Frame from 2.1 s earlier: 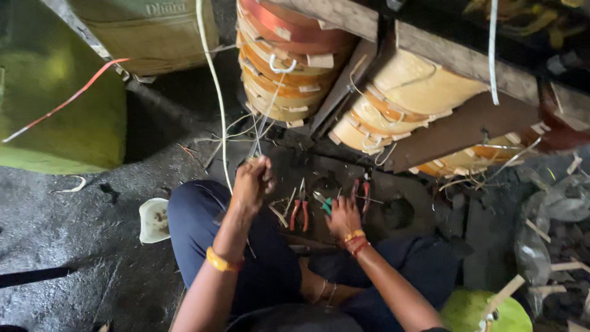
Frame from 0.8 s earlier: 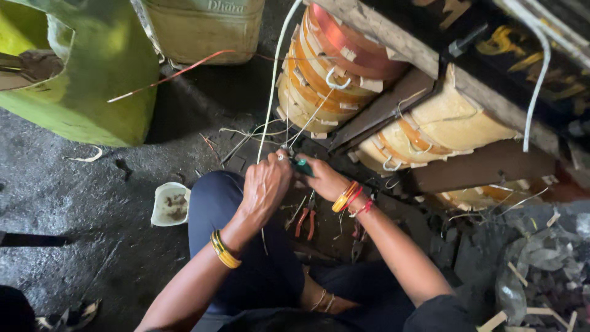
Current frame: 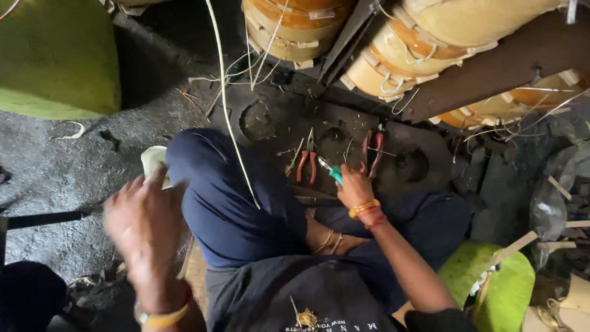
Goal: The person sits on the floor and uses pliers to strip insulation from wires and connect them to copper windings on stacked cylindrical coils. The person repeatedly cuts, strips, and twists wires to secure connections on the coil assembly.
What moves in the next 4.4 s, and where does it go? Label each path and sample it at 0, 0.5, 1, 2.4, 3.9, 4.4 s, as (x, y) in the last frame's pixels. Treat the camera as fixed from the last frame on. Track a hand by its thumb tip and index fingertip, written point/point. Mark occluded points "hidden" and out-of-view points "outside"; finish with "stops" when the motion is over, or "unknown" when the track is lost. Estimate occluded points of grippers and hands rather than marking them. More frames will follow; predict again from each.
short white sleeve piece: (296, 154) (298, 146) (321, 121) (343, 122) (280, 119) (276, 118)
thin coil lead wire: (250, 66) (250, 66) (250, 66) (250, 66) (246, 70) (245, 87)
left hand: (187, 184)/(163, 168) (304, 153)/(302, 157) (309, 145)/(317, 135) (324, 154)/(332, 145) (272, 31)/(269, 29) (270, 35)/(268, 31)
right hand: (335, 182)/(341, 169) (316, 175)/(324, 178) (315, 174)/(318, 176) (342, 126)/(339, 121) (287, 105)/(284, 90) (279, 99)/(279, 89)

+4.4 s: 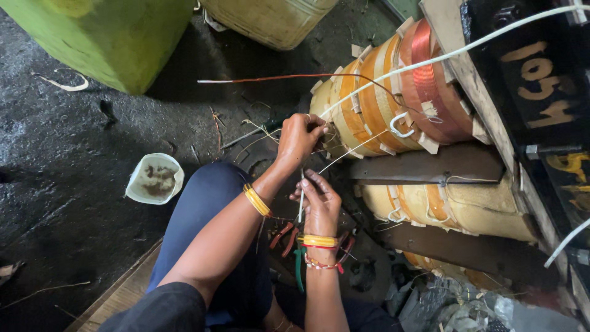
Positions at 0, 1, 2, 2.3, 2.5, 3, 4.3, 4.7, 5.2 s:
green-handled cutting pliers: (300, 263) (300, 263) (300, 263) (298, 254) (307, 255) (322, 261) (306, 253) (279, 267) (280, 265)
long white insulation sleeve: (378, 79) (378, 79) (308, 98) (297, 116) (293, 111) (297, 145) (304, 149) (305, 149) (307, 138)
short white sleeve piece: (301, 200) (327, 125) (330, 115) stops
thin coil lead wire: (303, 171) (319, 150) (317, 157) stops
left hand: (323, 130)/(322, 125) (331, 124)/(328, 107) (298, 124)/(282, 105) (246, 156)/(250, 144) (259, 146)/(264, 129) (282, 172)/(281, 161) (262, 249)/(280, 223) (268, 261)/(289, 233) (271, 275)/(295, 244)
right hand: (305, 182)/(306, 172) (320, 159)/(318, 155) (298, 259)/(309, 251) (285, 262)/(302, 248) (293, 250)/(308, 242) (308, 252)/(302, 245) (287, 251)/(285, 244) (271, 271)/(262, 259) (265, 274)/(261, 271)

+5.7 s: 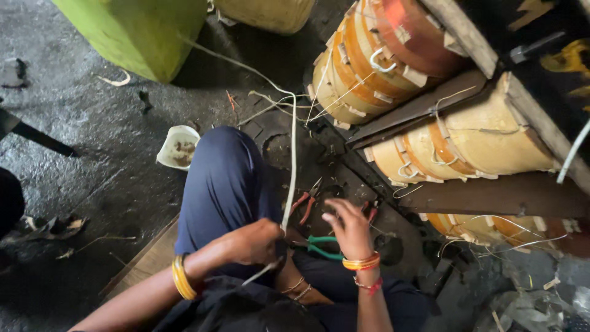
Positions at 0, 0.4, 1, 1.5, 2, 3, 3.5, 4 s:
long white insulation sleeve: (291, 94) (274, 71) stops
short white sleeve piece: (260, 273) (285, 224) (315, 162) (316, 166) (317, 165) (336, 134) stops
thin coil lead wire with looped base: (342, 97) (342, 97) (353, 108) (354, 105) (354, 103) (363, 96) stops
left hand: (276, 257)/(302, 237) (318, 158)/(318, 154) (347, 121)/(346, 118) (347, 122)/(346, 118) (346, 120)/(345, 116) (361, 101)/(360, 104) (364, 100)/(364, 102) (368, 105)/(358, 99)
right hand: (323, 217)/(325, 202) (321, 180)/(322, 168) (322, 155)/(323, 147) (322, 159)/(322, 151) (323, 154)/(323, 146) (352, 118)/(358, 114) (345, 125)/(341, 122) (341, 125)/(343, 122)

